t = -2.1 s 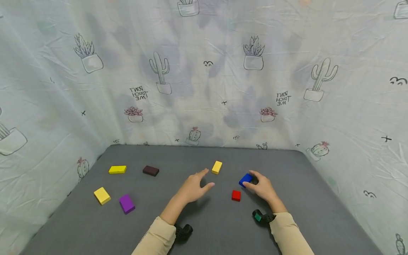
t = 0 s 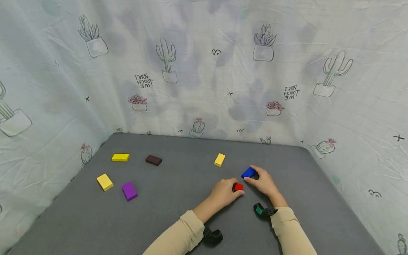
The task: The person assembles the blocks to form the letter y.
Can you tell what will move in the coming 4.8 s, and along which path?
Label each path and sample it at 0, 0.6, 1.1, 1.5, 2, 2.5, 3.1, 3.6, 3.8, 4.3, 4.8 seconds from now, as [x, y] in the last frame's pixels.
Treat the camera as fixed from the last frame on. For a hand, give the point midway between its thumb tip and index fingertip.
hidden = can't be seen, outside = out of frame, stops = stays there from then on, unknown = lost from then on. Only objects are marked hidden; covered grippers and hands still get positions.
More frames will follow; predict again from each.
blue rectangular block: [249, 173] [249, 173] [249, 173] [250, 172] [249, 171] [247, 170] [240, 169] [232, 168] [229, 168] [223, 167] [219, 166]
small red square block: [238, 187] [238, 187] [236, 185] [236, 183] [235, 182] [233, 178] [224, 176] [217, 176] [215, 176] [212, 177] [211, 177]
left hand: [240, 190] [239, 188] [237, 186] [237, 184] [236, 182] [233, 179] [224, 176] [217, 177] [215, 176] [213, 177] [212, 177]
right hand: [247, 173] [247, 173] [247, 172] [248, 172] [247, 171] [245, 170] [238, 169] [229, 168] [226, 168] [221, 166] [216, 166]

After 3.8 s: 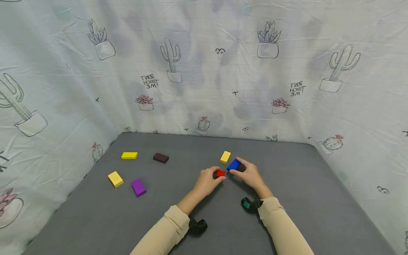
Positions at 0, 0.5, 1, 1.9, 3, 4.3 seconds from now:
blue rectangular block: [234, 165] [228, 164] [224, 164] [220, 165] stops
right hand: [232, 165] [226, 164] [222, 163] [218, 164] stops

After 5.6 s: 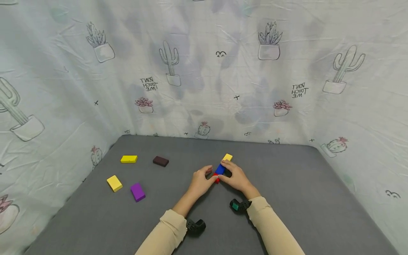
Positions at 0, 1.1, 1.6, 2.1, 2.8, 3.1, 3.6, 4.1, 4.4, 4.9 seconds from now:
left hand: [213, 171] [183, 160] [166, 157] [157, 159] stops

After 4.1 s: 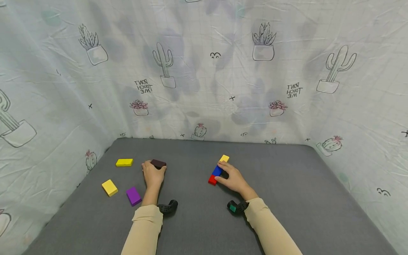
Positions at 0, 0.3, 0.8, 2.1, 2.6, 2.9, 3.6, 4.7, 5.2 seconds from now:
dark brown rectangular block: [158, 164] [157, 164] [159, 163] [178, 164] [182, 165] [186, 165] [193, 165] [201, 169] [202, 170]
left hand: [154, 164] [154, 164] [155, 163] [175, 164] [179, 165] [183, 165] [190, 165] [199, 169] [200, 170]

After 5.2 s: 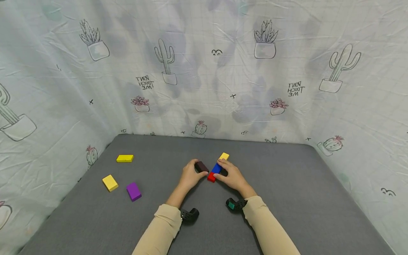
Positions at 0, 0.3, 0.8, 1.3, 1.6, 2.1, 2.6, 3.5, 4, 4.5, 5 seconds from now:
left hand: [200, 167] [201, 168] [201, 168] [200, 171] [200, 172] [200, 173] [197, 168] [171, 161] [150, 159] [137, 158] [125, 158]

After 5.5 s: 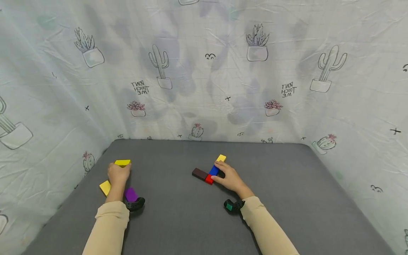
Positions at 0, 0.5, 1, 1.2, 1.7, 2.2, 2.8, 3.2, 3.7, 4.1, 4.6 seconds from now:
bright yellow rectangular block: [122, 163] [122, 163] [122, 163] [123, 163] [123, 163] [123, 162] [122, 162] [122, 163] [122, 163] [127, 161] [139, 155]
left hand: [116, 166] [118, 166] [117, 166] [117, 166] [116, 166] [116, 165] [115, 165] [114, 166] [115, 165] [121, 162] [133, 157]

